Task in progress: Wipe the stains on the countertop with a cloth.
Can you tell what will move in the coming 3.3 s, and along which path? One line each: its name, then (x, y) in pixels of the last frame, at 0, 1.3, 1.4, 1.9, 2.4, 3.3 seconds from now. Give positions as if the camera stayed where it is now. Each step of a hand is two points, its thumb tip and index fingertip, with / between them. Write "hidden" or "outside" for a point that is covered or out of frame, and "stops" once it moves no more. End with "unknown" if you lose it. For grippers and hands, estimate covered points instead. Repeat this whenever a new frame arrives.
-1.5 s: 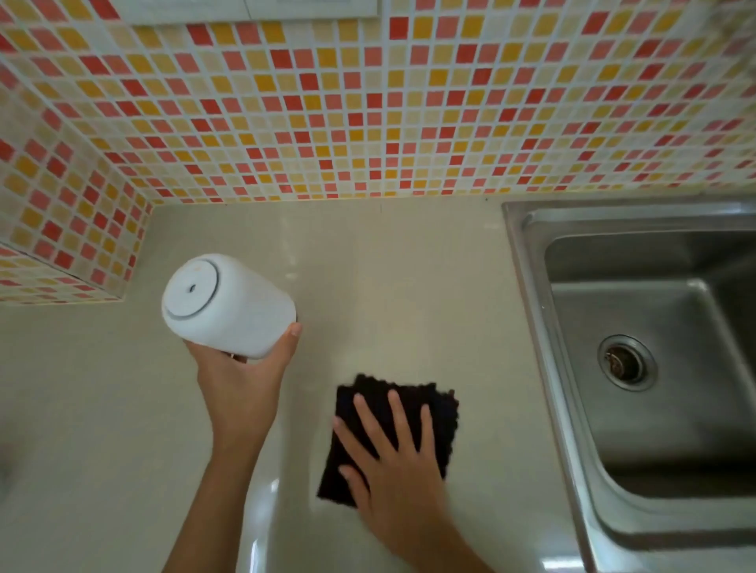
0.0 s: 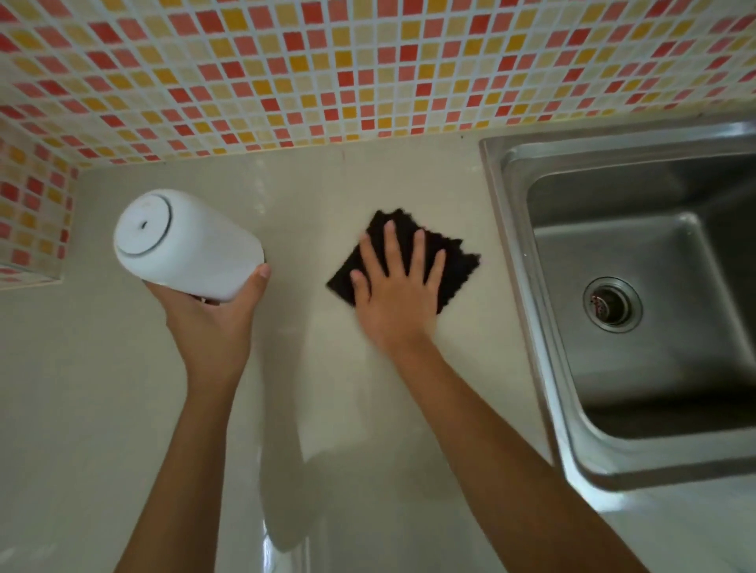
white cylindrical humidifier: (189, 246) (366, 311) (366, 312) stops
black cloth: (403, 265) (499, 388) (499, 392) (488, 401) (728, 381) outside
left hand: (262, 264)/(176, 243) (404, 346)/(341, 296) (404, 347)/(341, 295) (453, 399)/(431, 377) (710, 383)/(727, 383) outside
right hand: (361, 271)/(372, 235) (442, 396)/(465, 351) (448, 396)/(463, 352) (493, 364)/(496, 326) outside/(734, 343) outside

